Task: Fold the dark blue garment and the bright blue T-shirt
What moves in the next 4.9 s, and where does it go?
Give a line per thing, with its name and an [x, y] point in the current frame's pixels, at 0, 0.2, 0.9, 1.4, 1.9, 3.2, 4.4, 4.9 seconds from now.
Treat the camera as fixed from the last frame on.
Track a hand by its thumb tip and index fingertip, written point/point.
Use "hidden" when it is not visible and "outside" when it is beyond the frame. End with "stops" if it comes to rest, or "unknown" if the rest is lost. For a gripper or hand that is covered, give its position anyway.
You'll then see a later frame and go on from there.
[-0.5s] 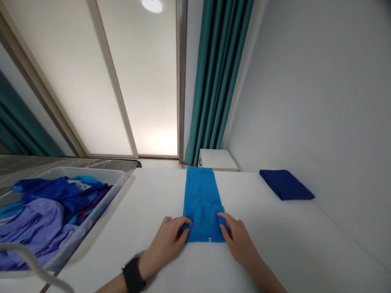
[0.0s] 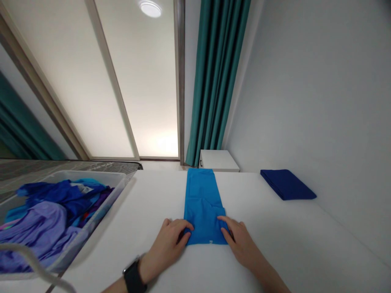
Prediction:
left hand: [190, 232]/[194, 232] [188, 230]/[192, 231] [220, 233]/[218, 211] [217, 227]/[216, 205] [209, 223]/[208, 206] [211, 230]/[210, 211] [186, 201]/[188, 205] [186, 201]/[189, 203]
right hand: [223, 227]/[217, 219] [225, 224]/[219, 216] [227, 222]/[221, 212] [231, 216]/[223, 208] [211, 219]/[205, 205] [212, 227]/[207, 210] [225, 199]/[220, 202] [219, 204]/[218, 205]

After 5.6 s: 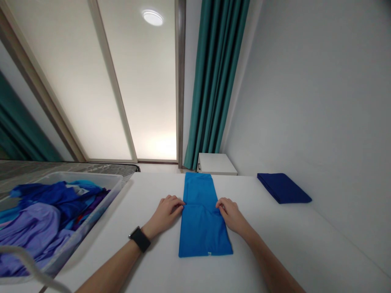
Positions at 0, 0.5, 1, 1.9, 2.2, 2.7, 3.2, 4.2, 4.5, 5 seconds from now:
left hand: [183, 205]/[186, 207] [183, 205]/[186, 208] [183, 205]/[185, 208] [182, 204]/[185, 207] [184, 204]/[186, 207] [185, 205]/[187, 205] [204, 236]/[207, 213] [203, 240]/[206, 217] [203, 246]/[207, 221] [198, 244]/[199, 216]
right hand: [221, 206]/[216, 209] [220, 211]/[216, 211] [221, 208]/[217, 208] [217, 206]/[215, 209] [216, 207]/[213, 206] [223, 202]/[217, 200] [203, 224]/[201, 209] [203, 227]/[202, 211] [204, 232]/[202, 215] [207, 234]/[207, 214]

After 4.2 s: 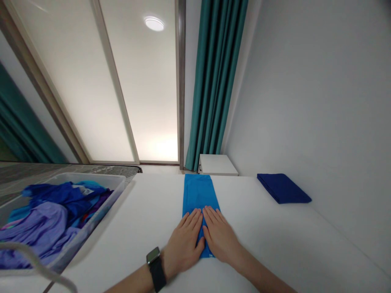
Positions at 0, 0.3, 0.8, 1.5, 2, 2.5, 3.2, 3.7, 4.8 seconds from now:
left hand: [202, 238]/[206, 216] [203, 244]/[207, 220] [198, 242]/[199, 215] [189, 215]/[190, 211] [187, 211]/[189, 213] [188, 210]/[189, 213] [191, 231]/[194, 209] [192, 246]/[196, 219] [193, 245]/[197, 222]
right hand: [203, 226]/[202, 210] [204, 230]/[202, 214] [207, 232]/[207, 214] [215, 217]/[214, 210] [217, 213]/[213, 214] [218, 211]/[214, 210] [194, 235]/[192, 214] [195, 233]/[196, 213] [212, 265]/[211, 264]

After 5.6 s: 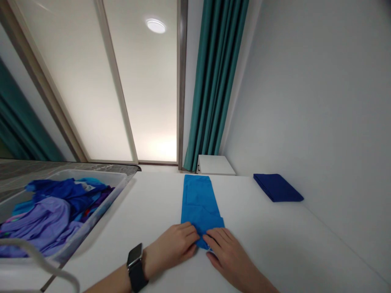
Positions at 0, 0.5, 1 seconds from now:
left hand: [196, 245]/[199, 244] [182, 242]/[192, 217] [181, 235]/[178, 240]
right hand: [209, 250]/[203, 240] [213, 249]/[204, 242] [200, 202]/[202, 208]

